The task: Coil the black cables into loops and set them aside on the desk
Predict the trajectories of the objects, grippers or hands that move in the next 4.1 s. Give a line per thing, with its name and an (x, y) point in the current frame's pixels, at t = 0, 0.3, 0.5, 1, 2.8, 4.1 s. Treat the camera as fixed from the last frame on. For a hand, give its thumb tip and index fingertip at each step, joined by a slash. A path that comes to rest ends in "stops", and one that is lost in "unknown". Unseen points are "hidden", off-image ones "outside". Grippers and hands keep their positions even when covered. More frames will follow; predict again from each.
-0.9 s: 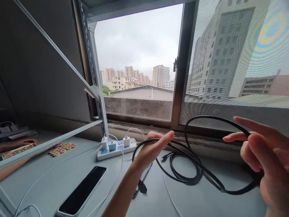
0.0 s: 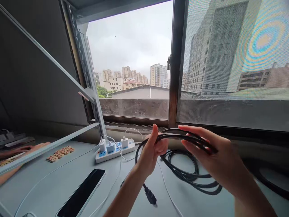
black HDMI cable: (185, 154) (204, 158) (203, 151) (184, 146) (196, 145) (173, 128)
left hand: (157, 123)/(155, 150) (179, 147)/(183, 145) (169, 135)/(161, 118) (163, 129)/(156, 150) (185, 153)/(189, 167) (156, 128)/(161, 134)
right hand: (183, 142)/(179, 130) (213, 128)/(211, 119) (213, 130)/(214, 118) (194, 125)/(196, 116) (222, 144)/(225, 133) (181, 125)/(193, 108)

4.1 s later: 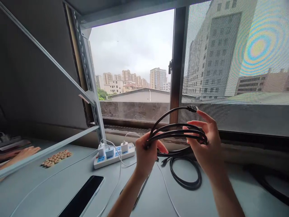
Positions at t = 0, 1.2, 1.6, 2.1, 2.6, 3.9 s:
black HDMI cable: (177, 133) (160, 136) (165, 137) (164, 139) (189, 145) (187, 167)
left hand: (160, 133)/(164, 139) (150, 128)/(143, 134) (154, 130)/(153, 131) (156, 131)/(154, 132) (180, 150)/(179, 158) (179, 166)/(175, 169)
right hand: (185, 130)/(197, 112) (171, 144)/(163, 159) (191, 130)/(173, 142) (176, 133)/(173, 117) (200, 136)/(198, 127) (196, 160)/(198, 161)

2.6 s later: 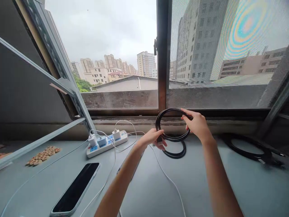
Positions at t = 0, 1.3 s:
black HDMI cable: (173, 125) (173, 144)
left hand: (165, 130)/(165, 138) (166, 145)/(163, 147)
right hand: (182, 116)/(181, 109) (181, 137)/(182, 138)

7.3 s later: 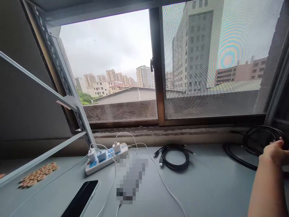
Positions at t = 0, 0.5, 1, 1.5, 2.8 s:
black HDMI cable: hidden hidden (254, 144) (183, 152) (168, 133)

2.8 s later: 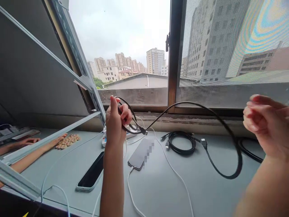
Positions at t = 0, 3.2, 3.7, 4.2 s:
black HDMI cable: (181, 115) (207, 120) (212, 125) (213, 126)
left hand: (115, 91)/(122, 103) (163, 112)/(159, 102) (151, 107)/(149, 107) (153, 107)/(156, 105)
right hand: (245, 107)/(250, 100) (283, 100)/(288, 94) unknown

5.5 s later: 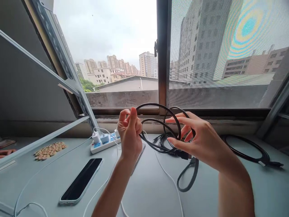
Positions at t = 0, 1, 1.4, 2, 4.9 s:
black HDMI cable: (169, 133) (176, 110) (169, 114) (164, 135) (188, 131)
left hand: (138, 108)/(131, 115) (160, 121)/(161, 121) (136, 106)/(140, 111) (157, 125)/(137, 133) (158, 148)/(132, 145)
right hand: (170, 138)/(168, 122) (187, 106)/(184, 101) (183, 110)/(180, 107) (168, 130)/(165, 120) unknown

